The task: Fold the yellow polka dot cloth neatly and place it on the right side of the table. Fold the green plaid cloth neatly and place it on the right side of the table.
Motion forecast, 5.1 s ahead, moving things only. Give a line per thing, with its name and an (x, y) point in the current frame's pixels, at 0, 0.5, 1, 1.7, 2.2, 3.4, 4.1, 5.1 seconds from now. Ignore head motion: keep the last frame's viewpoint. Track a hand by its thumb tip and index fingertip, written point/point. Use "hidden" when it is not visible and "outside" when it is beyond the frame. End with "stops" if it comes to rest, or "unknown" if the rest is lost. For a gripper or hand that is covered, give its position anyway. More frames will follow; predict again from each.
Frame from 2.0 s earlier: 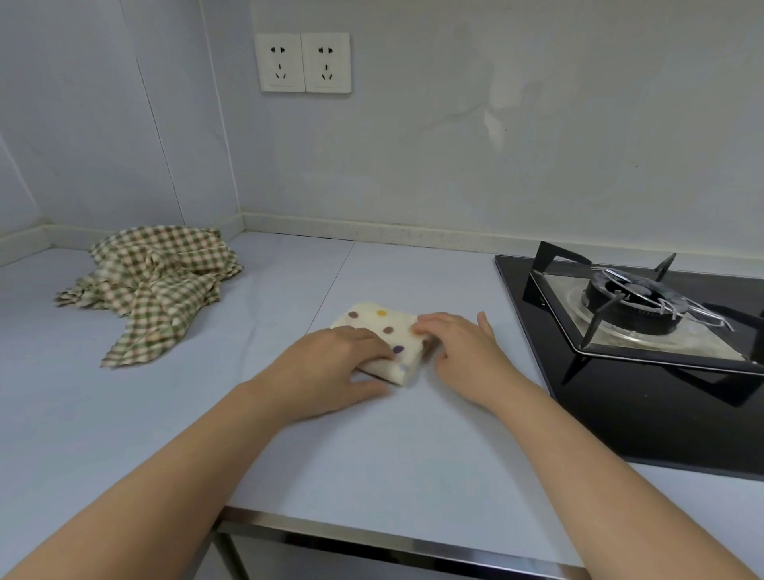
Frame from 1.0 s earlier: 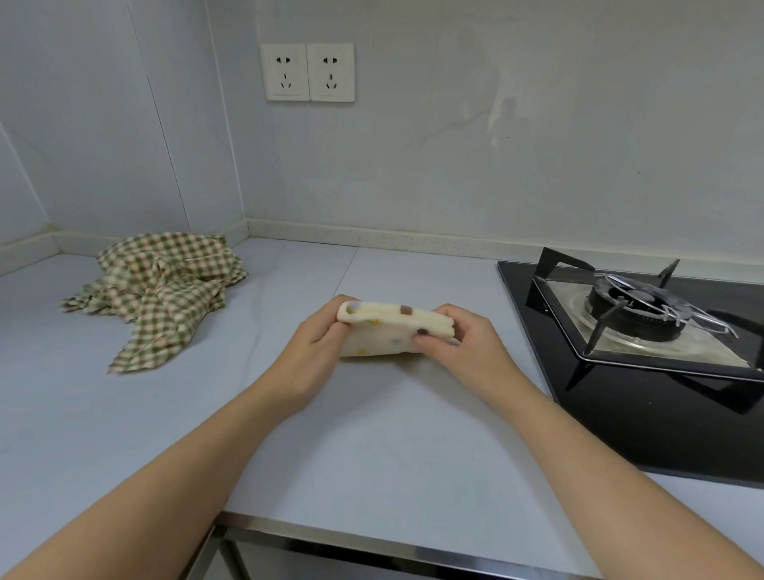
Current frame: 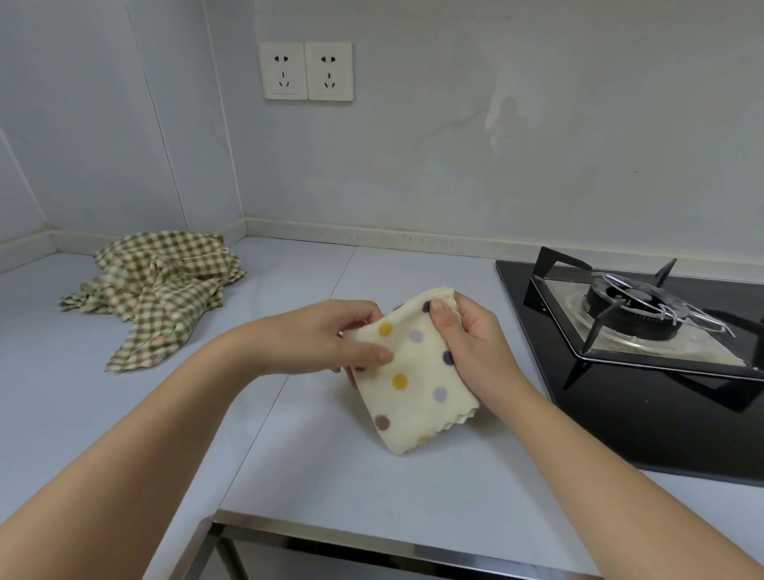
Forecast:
yellow polka dot cloth: (412, 371) (412, 372) (404, 346) (391, 333) (605, 166) outside outside outside
left hand: (394, 359)/(382, 352) (374, 374)/(376, 382) (356, 315)/(367, 338) (365, 288)/(372, 289) (539, 119)/(550, 139) outside outside outside
right hand: (433, 298)/(421, 315) (427, 305)/(416, 317) (445, 298)/(426, 302) (425, 298)/(411, 306) (616, 133)/(607, 126) outside outside outside

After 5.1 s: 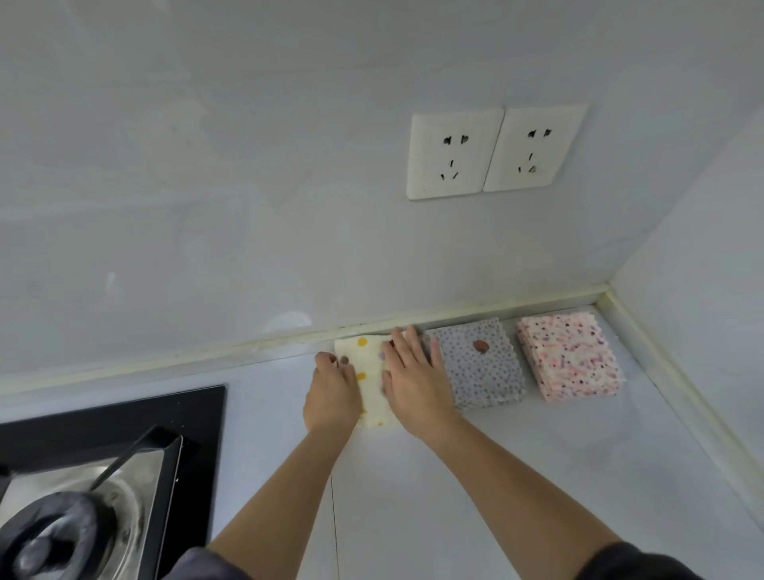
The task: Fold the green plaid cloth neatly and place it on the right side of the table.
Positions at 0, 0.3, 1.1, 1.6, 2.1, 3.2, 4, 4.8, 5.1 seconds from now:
yellow polka dot cloth: (374, 378) (371, 379) (358, 411) (358, 411) hidden hidden hidden hidden hidden
left hand: (341, 361)/(334, 362) (340, 363)/(334, 367) outside unknown
right hand: (386, 372)/(390, 351) (376, 372)/(386, 336) outside outside outside outside outside outside outside

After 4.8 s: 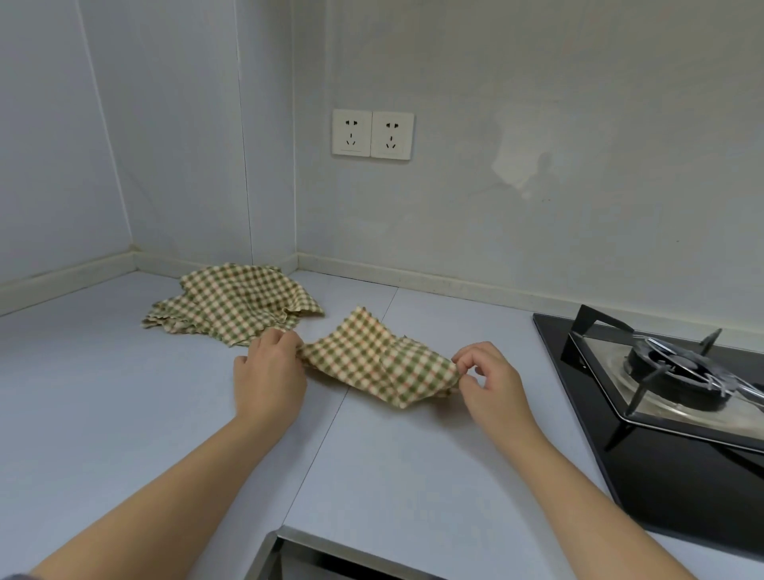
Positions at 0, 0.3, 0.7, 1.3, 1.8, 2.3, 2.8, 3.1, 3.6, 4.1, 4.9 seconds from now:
green plaid cloth: (382, 362) (391, 396) (385, 416) (407, 402) (410, 384) (419, 391) (409, 368) (398, 359) (406, 393) (406, 400) (410, 405)
left hand: (288, 357)/(294, 345) (344, 374)/(352, 356) (351, 389)/(390, 382) (344, 381)/(357, 380) (387, 401)/(392, 385) (364, 388)/(382, 352) (348, 360)/(350, 357) (328, 337)/(330, 351) (335, 351)/(319, 376) (331, 349)/(318, 375) (372, 387)/(373, 389)
right hand: (467, 383)/(460, 381) (452, 389)/(426, 383) (426, 394)/(414, 393) (464, 385)/(464, 386) (444, 384)/(437, 379) (473, 380)/(458, 367) (412, 422)/(405, 376) (468, 380)/(460, 374) (486, 377)/(502, 392) (484, 382)/(496, 399) (449, 382)/(443, 386)

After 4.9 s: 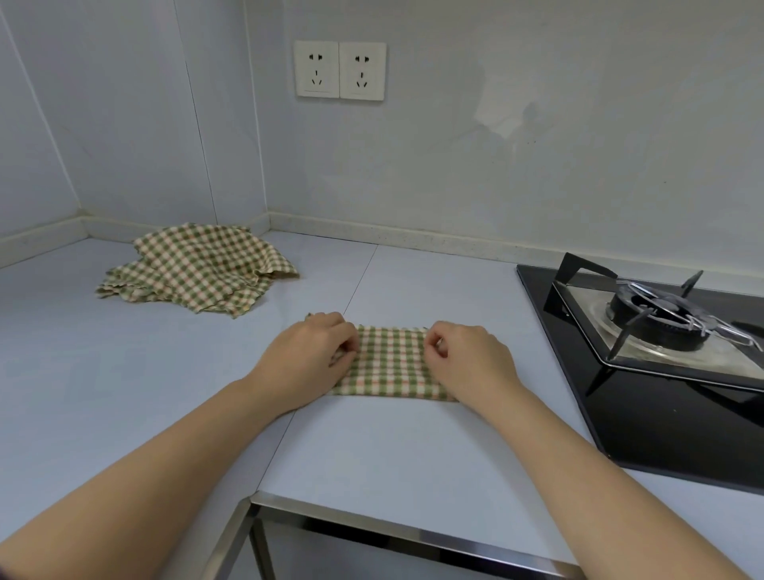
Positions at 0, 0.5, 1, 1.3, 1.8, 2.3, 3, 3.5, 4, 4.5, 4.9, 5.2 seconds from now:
green plaid cloth: (390, 362) (376, 367) (375, 364) (371, 359) (364, 363) (391, 365) (384, 345) (390, 333) (380, 360) (378, 329) (391, 326) (418, 301)
left hand: (351, 347)/(353, 349) (312, 324)/(306, 304) (299, 321)/(303, 302) (291, 303)/(292, 312) (275, 311)/(265, 290) (365, 355)/(352, 320) (362, 347)/(357, 354) (352, 353)/(374, 334) (346, 341)/(340, 323) (372, 372)/(385, 347) (343, 316)/(360, 308) (396, 319)/(393, 302)
right hand: (431, 337)/(426, 342) (436, 347)/(438, 342) (447, 338)/(442, 332) (449, 332)/(446, 336) (442, 329)/(441, 311) (441, 338)/(458, 315) (419, 377)/(385, 319) (415, 325)/(387, 328) (413, 338)/(422, 328) (450, 353)/(407, 325) (401, 347)/(400, 335) (415, 316)/(430, 324)

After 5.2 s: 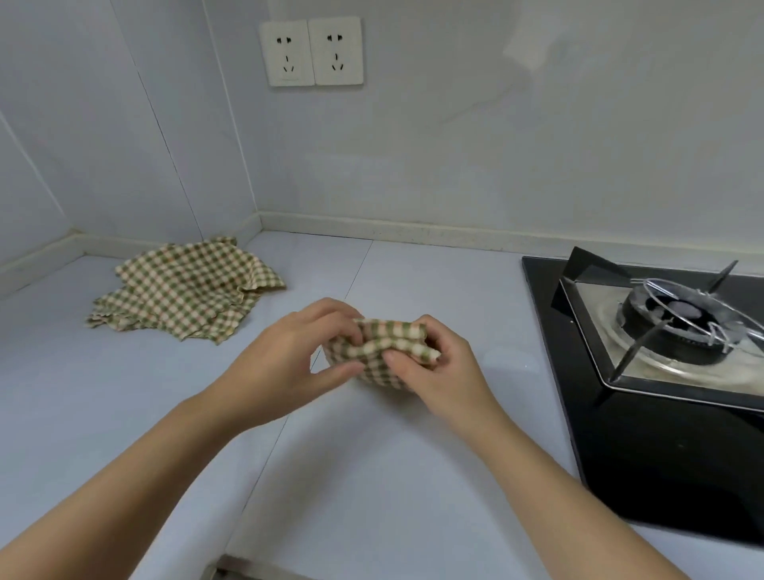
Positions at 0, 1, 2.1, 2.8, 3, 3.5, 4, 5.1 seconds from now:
green plaid cloth: (380, 350) hidden outside outside outside outside outside hidden

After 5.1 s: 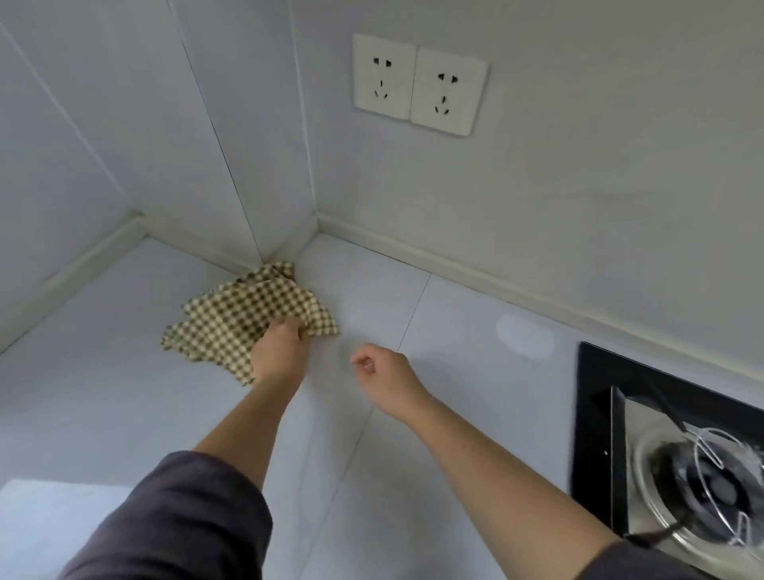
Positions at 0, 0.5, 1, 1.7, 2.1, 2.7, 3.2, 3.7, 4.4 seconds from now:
green plaid cloth: (248, 323) (272, 329) (377, 370) (443, 444) (445, 440) (449, 444) (450, 421) (451, 413) (437, 421)
left hand: (303, 329)/(299, 327) (339, 253)/(333, 256) (377, 323)/(347, 320) (405, 356)/(404, 336) (379, 505)/(385, 494) (375, 462)/(379, 471) (400, 369)/(398, 367) (433, 410)/(430, 377) (392, 469)/(397, 462)
right hand: (358, 370)/(350, 364) (315, 308)/(353, 252) (486, 328)/(470, 334) (537, 400)/(538, 377) (458, 534)/(466, 497) (506, 508)/(503, 516) (519, 413)/(517, 426) (470, 427)/(485, 391) (478, 498)/(466, 440)

